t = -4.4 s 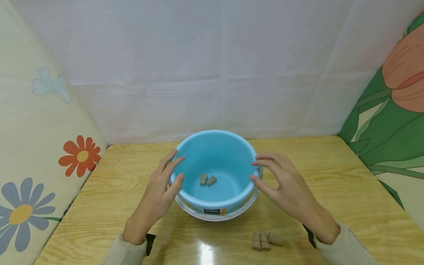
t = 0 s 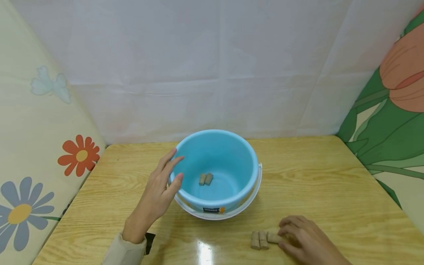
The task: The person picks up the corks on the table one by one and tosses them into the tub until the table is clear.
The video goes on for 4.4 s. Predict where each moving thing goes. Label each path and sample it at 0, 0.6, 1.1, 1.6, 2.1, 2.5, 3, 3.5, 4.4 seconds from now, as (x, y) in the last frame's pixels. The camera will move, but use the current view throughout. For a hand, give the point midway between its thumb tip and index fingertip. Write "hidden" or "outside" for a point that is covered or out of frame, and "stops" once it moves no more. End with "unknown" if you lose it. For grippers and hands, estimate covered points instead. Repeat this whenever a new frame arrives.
tan cork: (274, 238) (276, 228) (277, 216) (274, 211) (273, 197) (269, 189) (260, 180) (248, 178) (239, 175)
right hand: (280, 244) (284, 234) (285, 224) (282, 216) (280, 201) (275, 193) (270, 185) (257, 183) (247, 179)

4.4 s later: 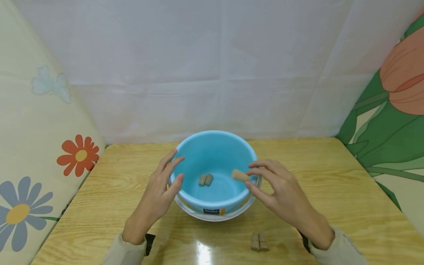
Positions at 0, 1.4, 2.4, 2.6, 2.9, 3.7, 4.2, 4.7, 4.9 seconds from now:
tan cork: (240, 176) (235, 181) (225, 194) stops
right hand: (247, 180) (243, 181) (255, 187) (259, 190) (268, 196) (272, 214) (274, 222) (269, 230) (267, 233)

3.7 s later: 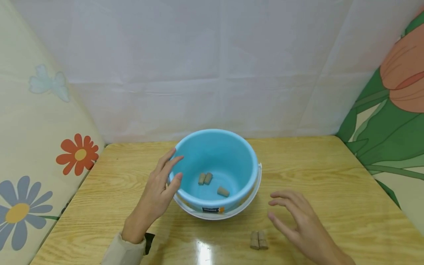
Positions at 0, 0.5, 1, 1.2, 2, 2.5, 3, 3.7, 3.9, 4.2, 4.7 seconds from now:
tan cork: (262, 240) (262, 240) (262, 240) (262, 240) (262, 240) (262, 239) (264, 238) (265, 231) (266, 228) (268, 222) (271, 210)
right hand: (271, 213) (273, 220) (268, 228) (266, 232) (262, 238) (263, 242) (265, 241) (266, 232) (267, 231) (269, 225) (272, 213)

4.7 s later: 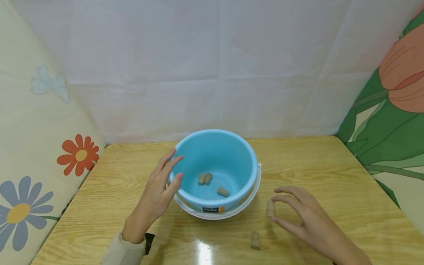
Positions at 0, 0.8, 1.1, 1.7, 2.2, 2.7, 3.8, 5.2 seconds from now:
tan cork: (270, 209) (269, 193) (267, 189) (255, 178) (247, 175) (241, 174) (239, 179) (221, 175)
right hand: (272, 213) (272, 198) (272, 191) (259, 181) (252, 180) (244, 177) (242, 177) (258, 185)

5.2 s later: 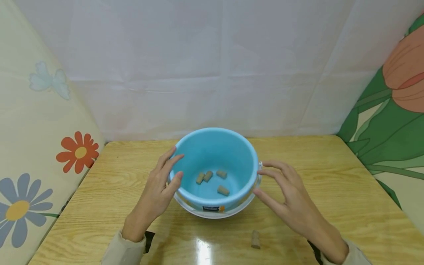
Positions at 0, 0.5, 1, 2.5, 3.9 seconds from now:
right hand: (259, 185) (267, 196) (268, 205) (259, 226) (252, 241)

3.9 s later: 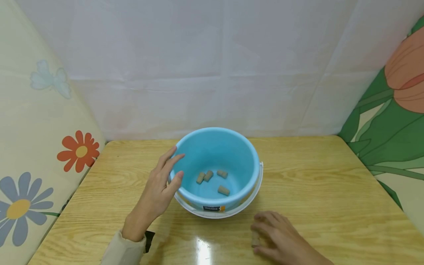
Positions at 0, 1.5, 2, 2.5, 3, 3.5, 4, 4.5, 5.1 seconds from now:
tan cork: (256, 238) (261, 219) (266, 206) (266, 197) (266, 186) (254, 180) (246, 175) (240, 175) (236, 180)
right hand: (253, 241) (261, 224) (265, 210) (266, 201) (269, 189) (256, 183) (247, 179) (241, 177) (237, 176)

